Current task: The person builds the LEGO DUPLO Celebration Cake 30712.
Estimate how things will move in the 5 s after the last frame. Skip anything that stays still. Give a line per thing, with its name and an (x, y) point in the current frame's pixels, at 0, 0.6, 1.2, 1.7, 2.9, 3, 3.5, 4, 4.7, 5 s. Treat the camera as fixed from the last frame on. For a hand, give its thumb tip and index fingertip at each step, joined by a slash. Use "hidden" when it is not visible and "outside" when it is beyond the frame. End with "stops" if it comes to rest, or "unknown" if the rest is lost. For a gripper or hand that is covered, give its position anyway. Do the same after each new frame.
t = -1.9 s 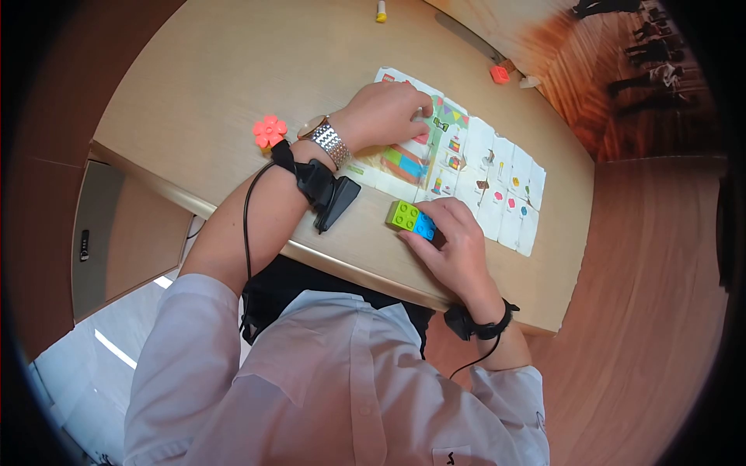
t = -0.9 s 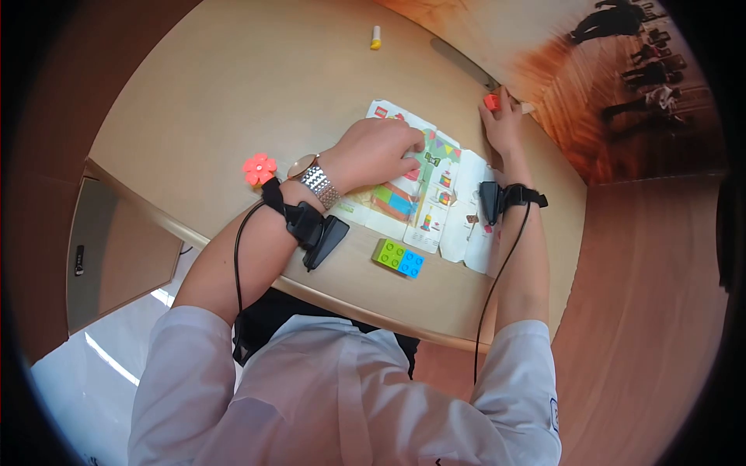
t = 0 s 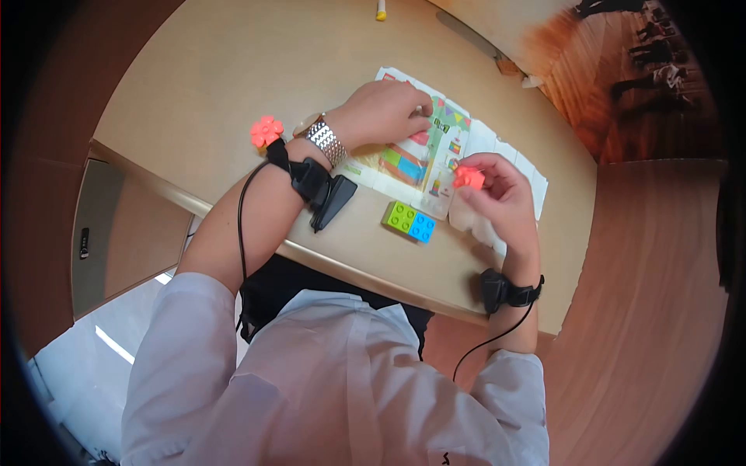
coral square brick: (469, 178) (432, 222) (407, 215) (409, 215) (406, 223) stops
right hand: (464, 182)/(463, 158) (420, 238)/(426, 197) (400, 229)/(410, 196) (400, 229)/(410, 199) (467, 122)/(474, 118) stops

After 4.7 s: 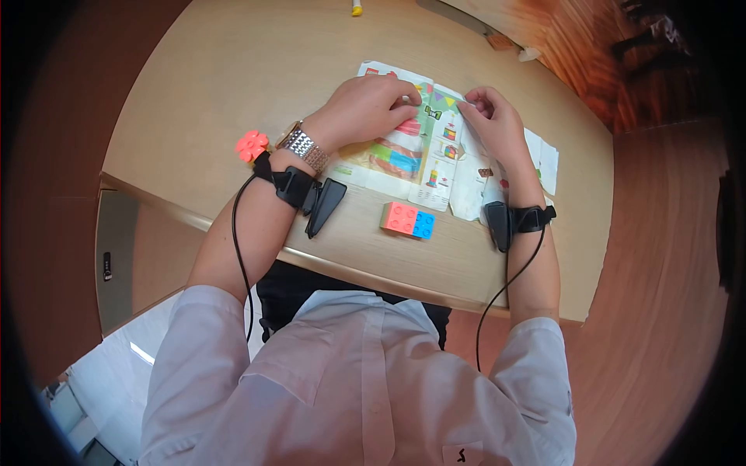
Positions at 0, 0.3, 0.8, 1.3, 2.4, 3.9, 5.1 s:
green and blue brick assembly: (415, 224) (415, 224) (415, 224) (407, 216) (449, 180) (443, 236) (443, 245)
coral square brick: (401, 218) (401, 218) (408, 212) (410, 212) (463, 165) (477, 139) (475, 137)
left hand: (411, 108)/(410, 99) (408, 110)/(409, 101) (410, 110)/(409, 99) (411, 112)/(409, 100) (443, 208)/(428, 177) (436, 248)/(451, 228) (425, 256)/(436, 230)
right hand: (460, 104)/(466, 100) (464, 114)/(466, 101) (414, 228)/(410, 197) (403, 224)/(410, 193) (457, 177)/(458, 155) (468, 143)/(480, 124) (501, 59)/(489, 43)

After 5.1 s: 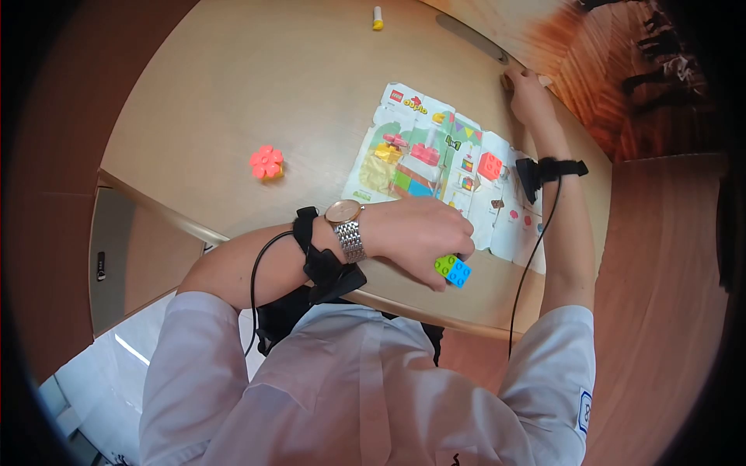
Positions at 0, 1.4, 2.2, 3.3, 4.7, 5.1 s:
tan eight-stud plate: (509, 79) (481, 270) (469, 270) (467, 272) (467, 277) (469, 281)
left hand: (437, 282)/(448, 257) (438, 271)/(450, 249) (441, 268)/(462, 244) (441, 269)/(461, 249) (443, 276)/(453, 255) (444, 275)/(450, 261)
right hand: (517, 86)/(506, 69) (471, 281)/(494, 262) (463, 279)/(475, 254) (462, 285)/(474, 258) (459, 290)/(476, 263) (454, 289)/(472, 264)

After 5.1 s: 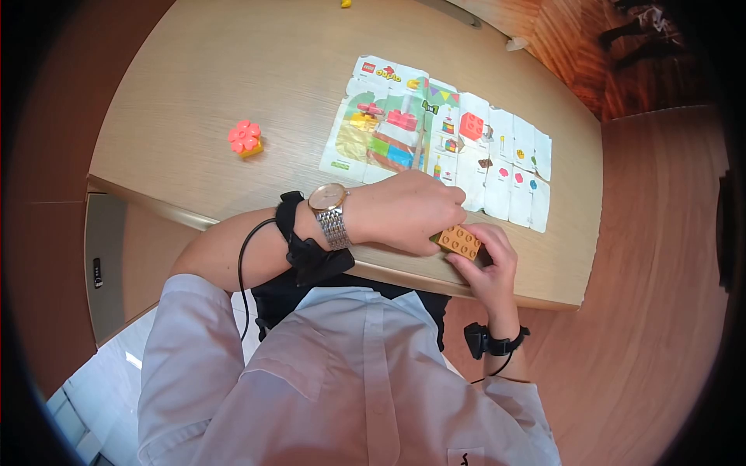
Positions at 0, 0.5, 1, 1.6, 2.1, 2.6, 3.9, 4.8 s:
green and blue brick assembly: (439, 239) (437, 235) (436, 235) (436, 235) (436, 230) stops
coral square brick: (471, 126) (471, 126) (471, 126) (471, 126) (471, 126) (471, 126) (489, 170) (469, 238)
tan eight-stud plate: (460, 241) (458, 238) (457, 240) (456, 238) (456, 235) (442, 226) hidden hidden
white curved brick: (518, 43) (518, 43) (518, 43) (507, 45) (522, 129) (465, 238) (458, 236) (450, 231)
right hand: (448, 254)/(464, 226) (456, 253)/(469, 227) (515, 135)/(523, 115) (512, 50)/(516, 37) (533, 127)/(514, 107) (455, 249)/(471, 216) (492, 186)/(486, 141) (470, 246)/(472, 226)

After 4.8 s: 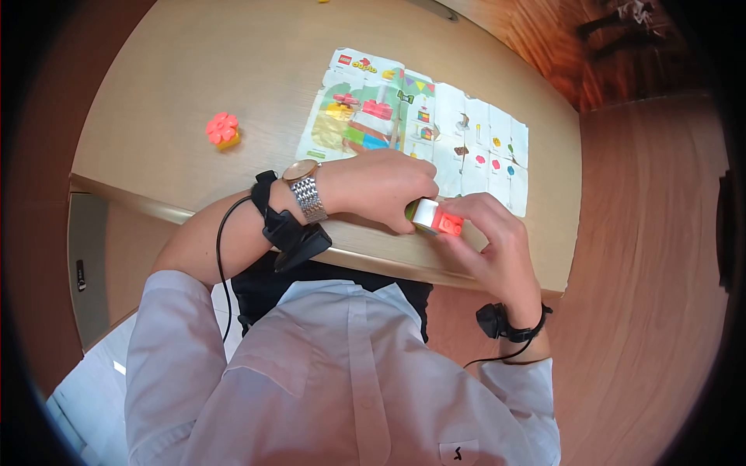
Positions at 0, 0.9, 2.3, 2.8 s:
coral square brick: (446, 221) (448, 216) (442, 206) (446, 205)
white curved brick: (425, 213) (403, 204) (432, 204) (432, 208)
toy candle with yellow flame: hidden outside (478, 207) (471, 203)
left hand: (407, 221)/(417, 199) (403, 218)/(412, 197) (408, 213)/(421, 188) (410, 219)/(428, 180)
right hand: (447, 230)/(449, 209) outside (457, 204)/(475, 189) (474, 222)/(497, 193)

